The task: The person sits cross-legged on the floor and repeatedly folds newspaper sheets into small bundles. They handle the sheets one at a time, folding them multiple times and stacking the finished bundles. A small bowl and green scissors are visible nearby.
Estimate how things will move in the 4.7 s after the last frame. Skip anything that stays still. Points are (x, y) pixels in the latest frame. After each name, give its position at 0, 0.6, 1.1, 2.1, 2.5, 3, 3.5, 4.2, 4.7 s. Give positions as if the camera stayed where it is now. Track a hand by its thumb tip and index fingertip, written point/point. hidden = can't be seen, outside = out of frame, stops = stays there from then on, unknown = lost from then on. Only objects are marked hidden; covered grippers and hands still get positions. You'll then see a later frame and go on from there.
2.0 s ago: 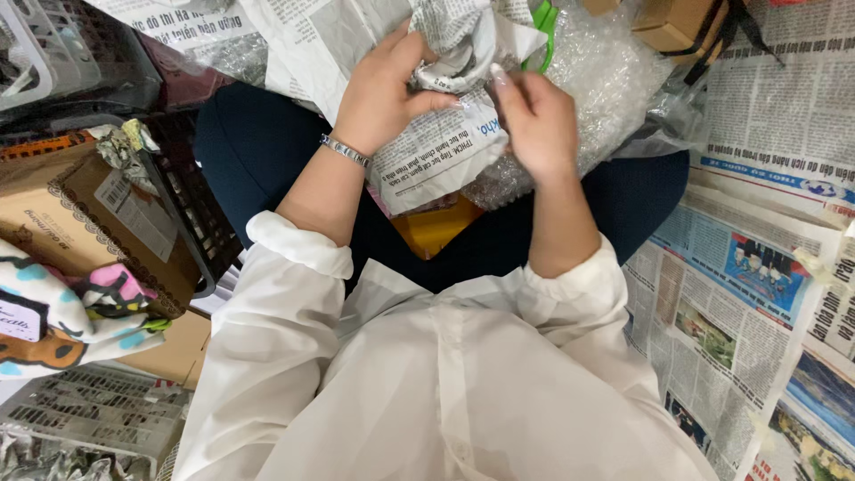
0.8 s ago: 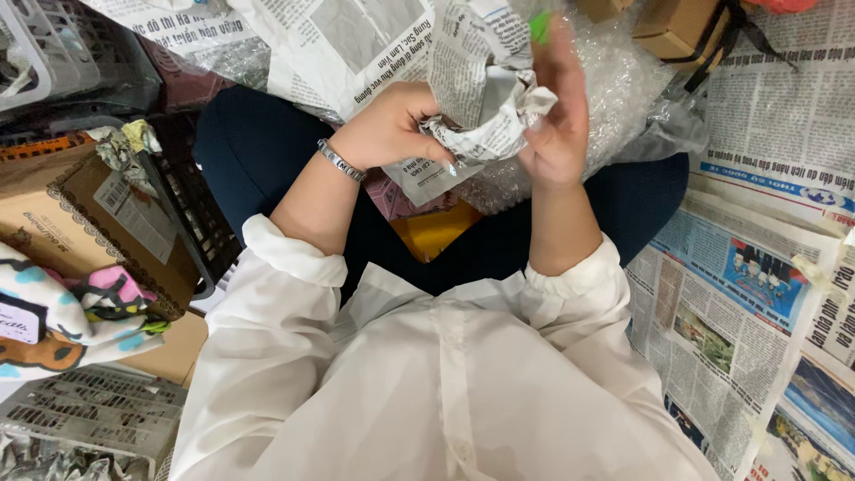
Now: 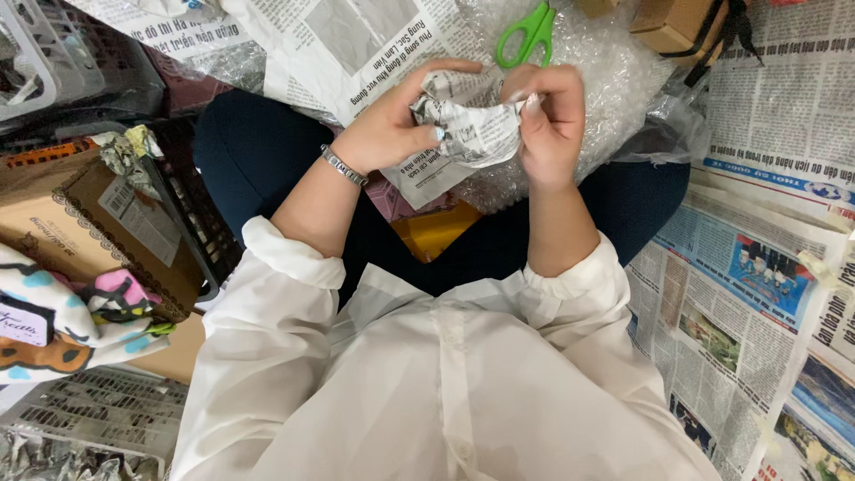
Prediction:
small bowl wrapped in newspaper: (473, 118) (478, 118) (468, 123) (485, 88) (460, 112) (462, 129) (457, 159) (462, 108) (454, 111)
left hand: (449, 145)/(468, 71) (453, 117)/(457, 107) (439, 109)/(419, 132) (473, 117)/(446, 42) (442, 83)/(456, 62) (448, 101)/(473, 77) (460, 132)/(490, 113) (453, 100)/(449, 57) (445, 106)/(447, 69)
right hand: (525, 104)/(524, 91) (540, 70)/(518, 63) (472, 153)/(480, 91) (518, 92)/(515, 54) (493, 97)/(468, 75) (481, 130)/(453, 115) (467, 184)/(442, 129) (507, 83)/(499, 94) (445, 128)/(470, 76)

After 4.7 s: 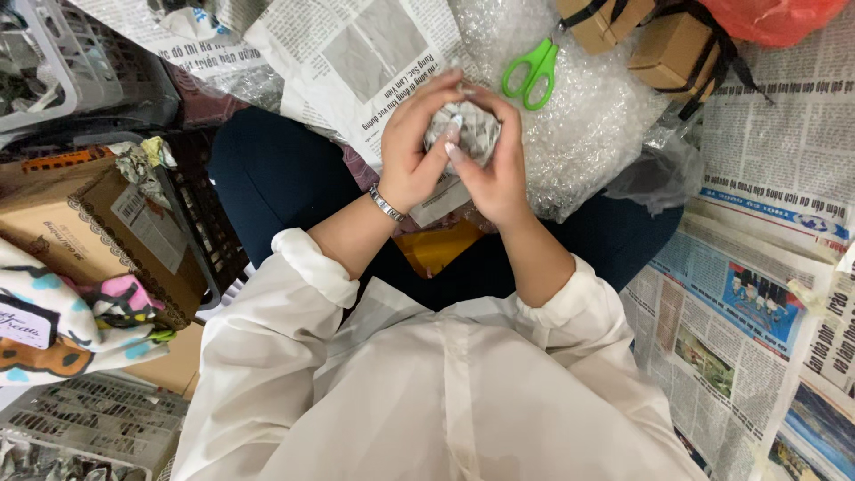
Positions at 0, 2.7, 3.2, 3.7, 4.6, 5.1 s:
green newspaper sheet with colour photos: hidden hidden outside (498, 23) (461, 21) (501, 47)
left hand: (453, 128)/(457, 93) outside (406, 43)/outside (447, 73)/(437, 6) (408, 79)/(421, 62) (418, 84)/(461, 38)

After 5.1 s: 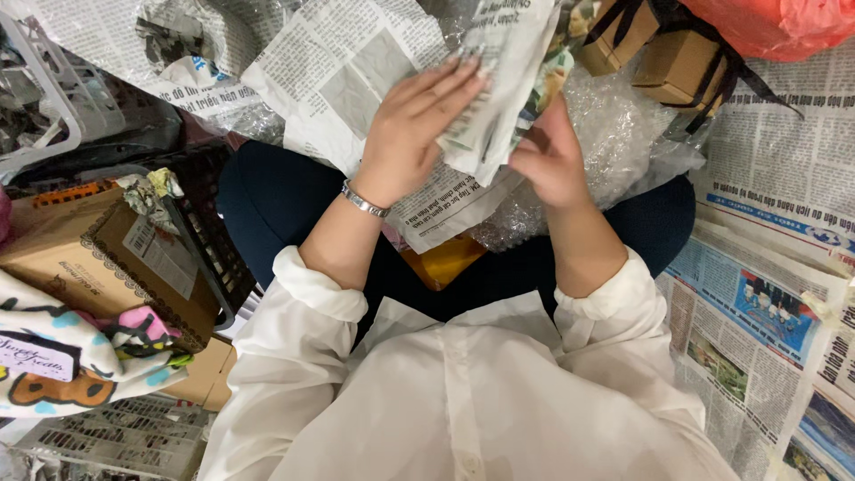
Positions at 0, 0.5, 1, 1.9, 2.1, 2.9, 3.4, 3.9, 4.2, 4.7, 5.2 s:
green newspaper sheet with colour photos: (514, 77) (438, 77) (460, 86) (511, 57) (524, 110) (403, 134) (476, 88) (483, 96) (483, 92) (482, 82) (484, 77)
left hand: (433, 118)/(475, 74) (359, 92)/(377, 67) (392, 84)/(391, 72) (417, 209)/(434, 189) (451, 241)/(467, 220) (199, 167)/(214, 110) (252, 145)/(208, 112) (407, 166)/(349, 109) stops
right hand: (505, 149)/(526, 72) (492, 131)/(531, 66) (511, 128)/(518, 95) (536, 182)/(506, 117) (494, 218)/(483, 160) (561, 166)/(559, 139) (624, 121)/(626, 107) (596, 128)/(613, 102) stops

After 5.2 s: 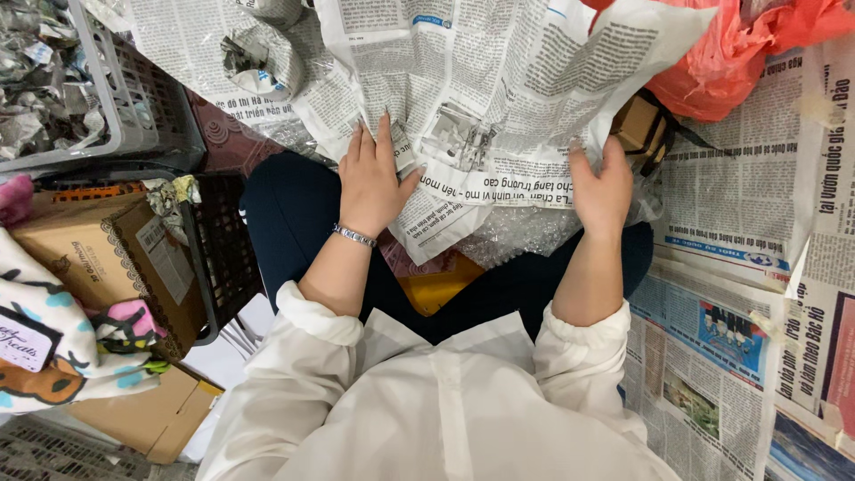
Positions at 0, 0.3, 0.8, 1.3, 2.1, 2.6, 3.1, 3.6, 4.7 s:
green newspaper sheet with colour photos: (492, 104) (490, 102) (502, 122) (492, 135) (473, 198) (479, 180) (443, 146) (530, 115) (537, 117)
newspaper sheet with yellow and teal panels: (432, 224) (432, 224) (432, 224) (432, 224) (432, 224) (432, 224) (432, 224) (432, 224) (433, 151)
left hand: (421, 170)/(381, 115) (420, 159)/(392, 117) (430, 164)/(435, 159) (422, 150)/(405, 119) (410, 160)/(408, 167) (430, 170)/(422, 121) (431, 165)/(431, 142) (400, 129)/(367, 101) (383, 167)/(343, 99)
right hand: (577, 150)/(590, 135) (629, 160)/(602, 139) (488, 189)/(490, 143) (544, 143)/(589, 105) (520, 169)/(526, 159) (532, 153)/(543, 128) (449, 202)/(444, 168) (548, 132)/(552, 125) (496, 179)/(506, 127)

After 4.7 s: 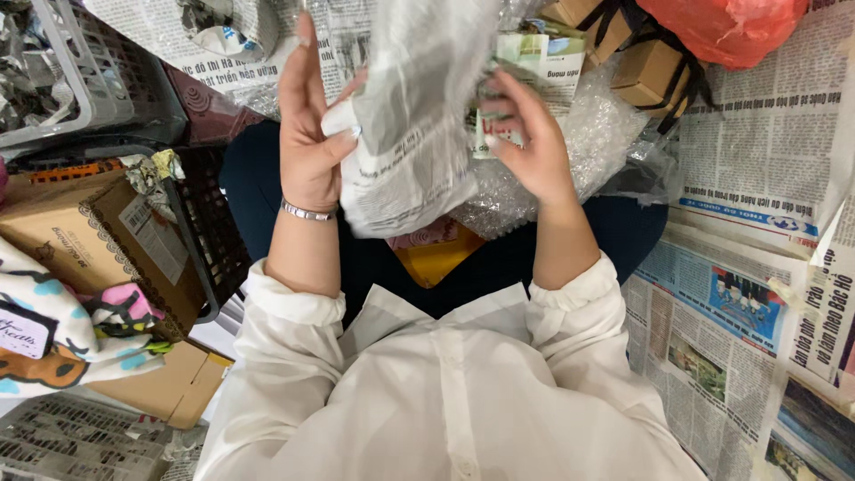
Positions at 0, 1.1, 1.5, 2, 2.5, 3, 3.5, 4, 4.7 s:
newspaper sheet with yellow and teal panels: (412, 120) (471, 142) (463, 160) (456, 162) (456, 175) (482, 106) (465, 106) (460, 99) (456, 161)
folded newspaper piece with blue headline: hidden hidden (458, 79) (458, 79) (458, 79) (458, 79) (458, 79) (458, 79) (436, 128)
left hand: (366, 137)/(314, 60) (420, 137)/(421, 91) (386, 105)/(389, 59) (415, 128)/(420, 110) (429, 143)/(424, 108) (374, 99)/(383, 58) (422, 131)/(428, 117) (417, 119)/(419, 113) (417, 129)/(423, 101)
right hand: (492, 144)/(502, 85) (515, 133)/(519, 111) (514, 149)/(511, 151) (538, 151)/(528, 94) (477, 187)/(473, 175) (508, 152)/(511, 120) (491, 137)/(492, 111) (487, 125)/(485, 109) (502, 155)/(495, 154)

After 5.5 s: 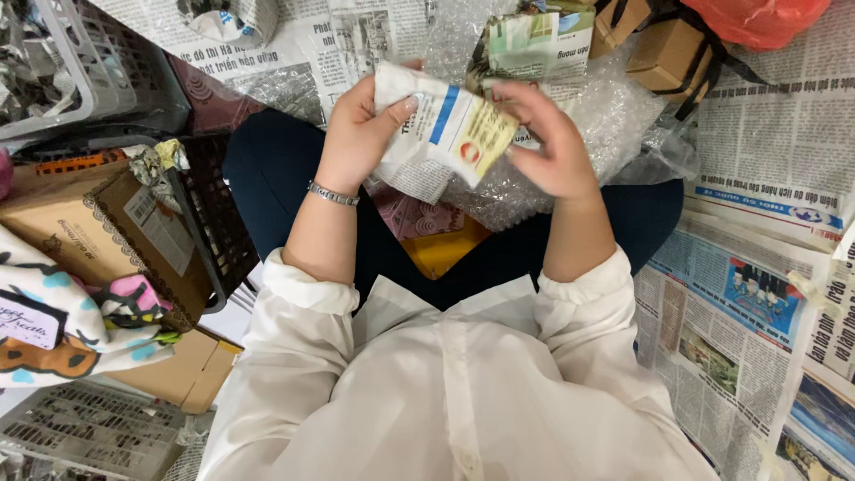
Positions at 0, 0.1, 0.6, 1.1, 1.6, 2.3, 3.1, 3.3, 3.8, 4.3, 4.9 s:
green newspaper sheet with colour photos: (534, 56) (534, 56) (534, 56) (534, 56) (543, 48) (434, 56) (405, 73) (421, 80) (428, 85) (406, 92) (451, 102)
newspaper sheet with yellow and teal panels: (448, 123) (445, 134) (446, 145) (524, 70) (527, 88) (474, 67) (452, 73) (463, 71) (466, 78) (452, 76) (490, 63)
folded newspaper piece with blue headline: (414, 174) (412, 178) (405, 180) (417, 166) (421, 132) (447, 144) (488, 120) (485, 119) (497, 108) (526, 99) (503, 130)
left hand: (414, 104)/(420, 72) (414, 108)/(423, 79) (425, 124)/(430, 90) (426, 136)/(419, 110) (397, 94)/(396, 79) (429, 98)/(431, 83) (428, 109)/(390, 56) (427, 122)/(409, 63) (440, 120)/(426, 67) (423, 120)/(401, 54) (448, 137)/(446, 80)
right hand: (504, 147)/(497, 86) (519, 151)/(514, 75) (487, 150)/(482, 132) (558, 100)/(596, 53) (525, 90)/(595, 54) (496, 109)/(504, 78) (513, 99)/(504, 85) (508, 97)/(510, 71) (518, 90)/(519, 63) (553, 78)/(554, 64) (514, 98)/(528, 71)

